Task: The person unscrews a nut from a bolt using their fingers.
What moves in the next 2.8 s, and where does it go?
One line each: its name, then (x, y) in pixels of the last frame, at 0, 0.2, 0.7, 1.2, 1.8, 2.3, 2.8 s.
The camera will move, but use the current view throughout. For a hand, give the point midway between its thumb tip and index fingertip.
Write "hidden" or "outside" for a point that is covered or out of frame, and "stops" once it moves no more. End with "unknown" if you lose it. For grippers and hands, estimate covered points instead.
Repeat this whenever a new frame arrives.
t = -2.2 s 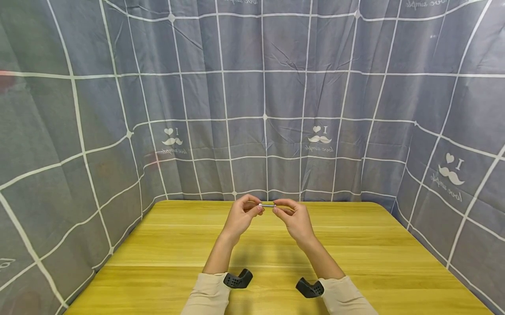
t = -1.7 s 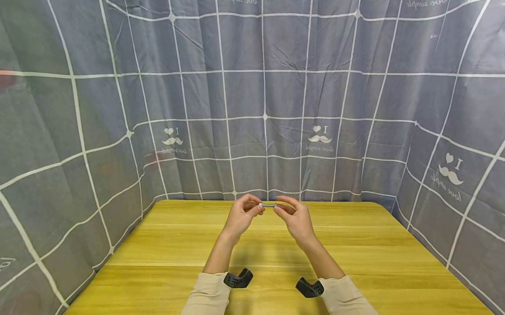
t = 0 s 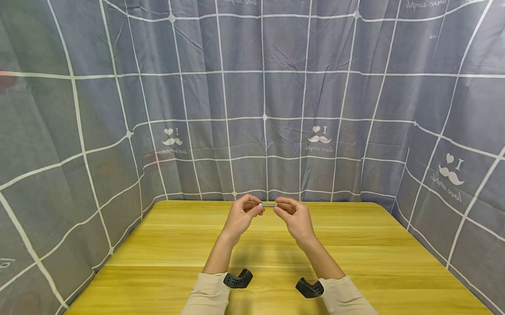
silver metal bolt: (267, 206) (267, 206) (266, 206) (260, 209) (251, 217) (248, 227) (248, 231)
small silver nut: (276, 206) (276, 206) (275, 205) (284, 208) (293, 217) (298, 223) (299, 233)
left hand: (259, 207) (259, 206) (258, 206) (251, 210) (243, 219) (240, 229) (242, 231)
right hand: (272, 206) (272, 206) (272, 206) (279, 209) (289, 217) (295, 223) (296, 233)

